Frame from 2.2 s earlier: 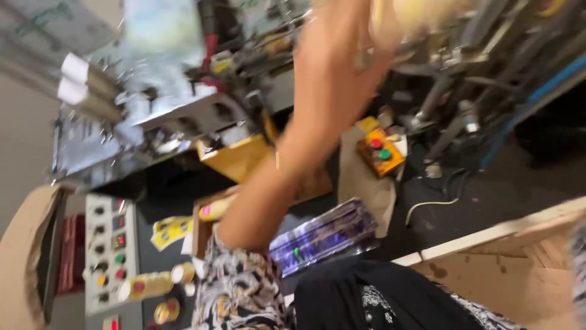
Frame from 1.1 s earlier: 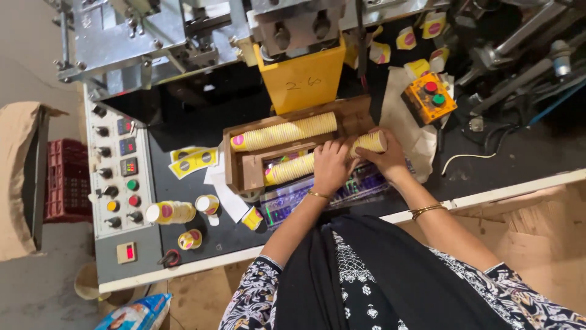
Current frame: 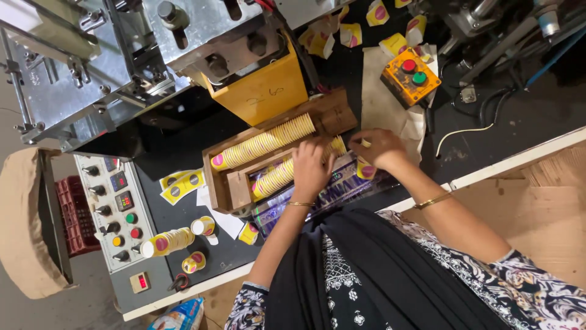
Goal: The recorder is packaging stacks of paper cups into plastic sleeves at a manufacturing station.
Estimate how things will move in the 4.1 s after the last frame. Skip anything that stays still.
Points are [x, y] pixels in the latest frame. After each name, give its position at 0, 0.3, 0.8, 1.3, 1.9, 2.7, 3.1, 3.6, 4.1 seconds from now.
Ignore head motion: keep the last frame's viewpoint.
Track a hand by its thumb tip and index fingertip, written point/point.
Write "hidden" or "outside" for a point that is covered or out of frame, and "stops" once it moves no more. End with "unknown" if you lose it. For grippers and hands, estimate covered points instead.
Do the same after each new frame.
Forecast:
long stack of yellow paper cups: [263, 142] [263, 142] [263, 142] [263, 142] [263, 142] [263, 142] [253, 148] [260, 142] [259, 135]
long stack of yellow paper cups: [291, 171] [291, 170] [290, 172] [277, 180] stops
short stack of yellow paper cups: [366, 163] [359, 159] [381, 138] [411, 159] [359, 134] hidden hidden hidden hidden
single yellow paper cup: hidden hidden [362, 124] [341, 157] hidden hidden hidden hidden hidden
left hand: [332, 154]/[326, 142] [345, 153]/[336, 134] [341, 157]/[331, 134] [341, 181]/[339, 133] [348, 163]/[329, 126] [291, 176]/[286, 165] [287, 186]/[282, 174] [284, 179]/[280, 166] [301, 136]/[295, 116]
right hand: [350, 147]/[353, 140] [344, 145]/[345, 141] [379, 131]/[382, 125] [401, 172]/[408, 162] [351, 140]/[360, 116] [338, 112]/[342, 109] [338, 114]/[340, 108] [338, 114]/[339, 110] [317, 121]/[323, 113]

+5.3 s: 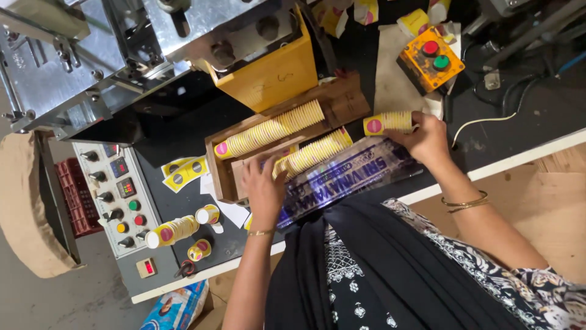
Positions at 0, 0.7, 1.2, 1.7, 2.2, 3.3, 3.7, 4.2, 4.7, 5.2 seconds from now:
long stack of yellow paper cups: [309, 155] [322, 153] stops
clear plastic sleeve with purple print: [343, 179] [343, 179] [343, 179] [329, 166] [331, 175] [417, 183] [486, 183] outside outside [524, 272]
left hand: [287, 171]/[277, 154] [277, 177]/[277, 158] [314, 198]/[312, 178] [312, 193]/[308, 181] [301, 187]/[303, 175] [279, 176]/[280, 167] [321, 180]/[324, 174] [360, 166]/[352, 168] [318, 192]/[302, 182] [583, 305]/outside
right hand: [386, 132]/[402, 122] [359, 140]/[366, 126] [363, 177]/[351, 165] [354, 176]/[357, 168] [348, 160]/[347, 155] outside outside outside outside [575, 272]/[582, 271]

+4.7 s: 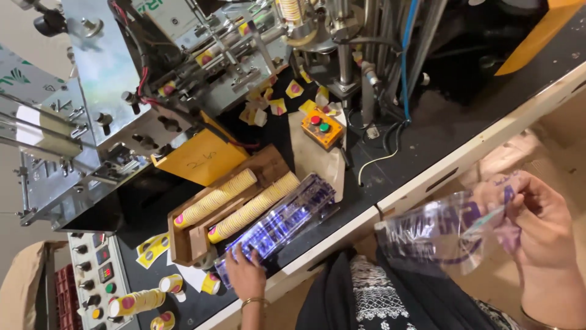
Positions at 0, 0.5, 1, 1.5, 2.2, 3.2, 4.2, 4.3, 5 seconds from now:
clear plastic sleeve with purple print: [449, 227] [301, 286] [564, 226] outside outside outside outside outside outside
left hand: [253, 249]/[238, 243] [357, 254]/[351, 230] [425, 211]/[439, 206] outside outside outside/[576, 177] [564, 200]/outside [538, 213]/[555, 185] [306, 298]/[301, 299]
right hand: [513, 197]/[505, 211] [373, 242]/[375, 240] [480, 201]/[471, 208] outside outside outside [558, 192]/[560, 184] [534, 205]/[535, 195] [362, 321]/[357, 322]

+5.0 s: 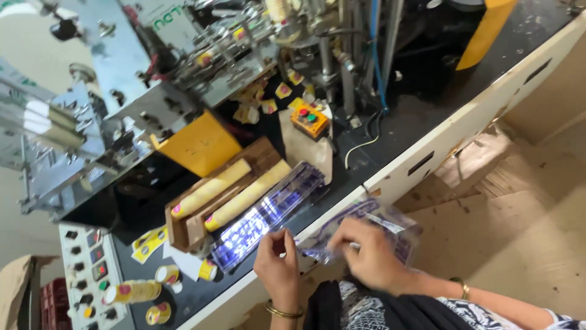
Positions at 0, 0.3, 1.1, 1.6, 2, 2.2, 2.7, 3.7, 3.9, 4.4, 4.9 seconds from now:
long stack of yellow paper cups: [211, 189] [211, 189] [211, 189] [211, 189] [212, 186] [212, 189] [200, 180] [215, 279] [230, 289] [300, 269] [280, 242]
clear plastic sleeve with purple print: [362, 234] [341, 248] [289, 217] [271, 208] [270, 204] [263, 208] [260, 197] [239, 204] [210, 199] [220, 169] [263, 220]
left hand: [291, 235]/[287, 235] [323, 258]/[314, 245] [265, 211]/[257, 200] [183, 225]/[179, 216] [185, 217]/[179, 205] [184, 215]/[182, 203] [171, 207]/[169, 192] [194, 208]/[210, 187] [210, 212]/[224, 187] [259, 215]/[256, 198] [285, 282]/[274, 298]
right hand: [342, 242]/[337, 242] [335, 222]/[331, 224] [295, 196]/[290, 194] [269, 160]/[266, 162] [248, 173]/[249, 178] [246, 175]/[247, 181] [255, 173]/[254, 175] [229, 174]/[238, 168] [219, 178]/[226, 172] [286, 204]/[285, 206] [326, 265]/[328, 273]

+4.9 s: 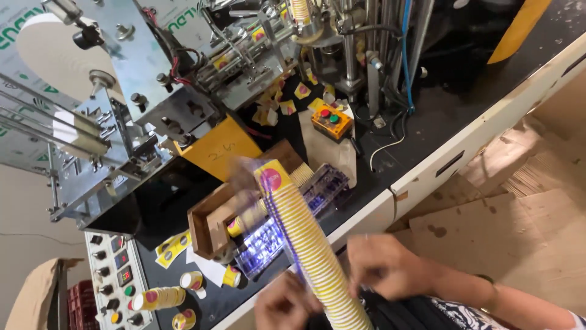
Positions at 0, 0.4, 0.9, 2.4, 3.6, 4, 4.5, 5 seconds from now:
long stack of yellow paper cups: [307, 248] [343, 277] [369, 283] [344, 297] [348, 262] [346, 259] [349, 252] [359, 241]
clear plastic sleeve with purple print: [288, 225] [341, 270] [368, 277] [350, 290] [350, 253] [349, 253] [350, 249] [358, 238]
left hand: [309, 288]/[299, 305] [341, 286]/[321, 290] [360, 267]/[344, 274] [340, 310]/[341, 285] [349, 266]/[349, 259] [341, 252]/[341, 246] [350, 250]/[347, 248] [331, 237]/[330, 230]
right hand: [356, 274]/[359, 282] [355, 279]/[369, 274] [375, 279]/[386, 277] [367, 276]/[370, 278] [357, 247]/[359, 245] [356, 259]/[354, 249] [359, 255]/[362, 241] [378, 253]/[384, 252]

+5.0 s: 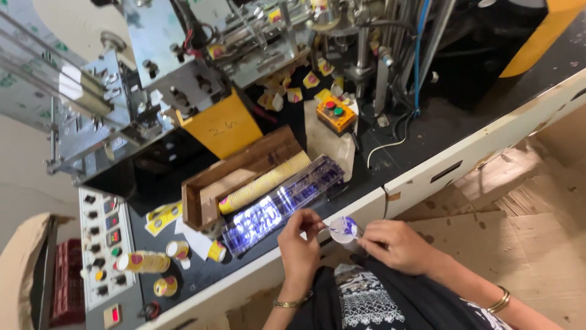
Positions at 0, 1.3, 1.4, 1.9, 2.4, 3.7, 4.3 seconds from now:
long stack of yellow paper cups: [265, 183] [265, 183] [265, 183] [276, 185] [244, 171] [230, 179] [230, 179]
single yellow paper cup: hidden hidden hidden hidden hidden [247, 178] [150, 241]
left hand: [319, 226]/[318, 219] outside [194, 281]/[191, 271] [239, 205]/[239, 193] [221, 193]/[220, 176] [252, 183]/[246, 169] [161, 243]/[146, 237]
right hand: [361, 245]/[368, 245] [296, 203]/[297, 191] [302, 190]/[306, 177] [301, 177]/[306, 160] [275, 171]/[269, 152] [276, 176]/[272, 158] [283, 171]/[281, 156]

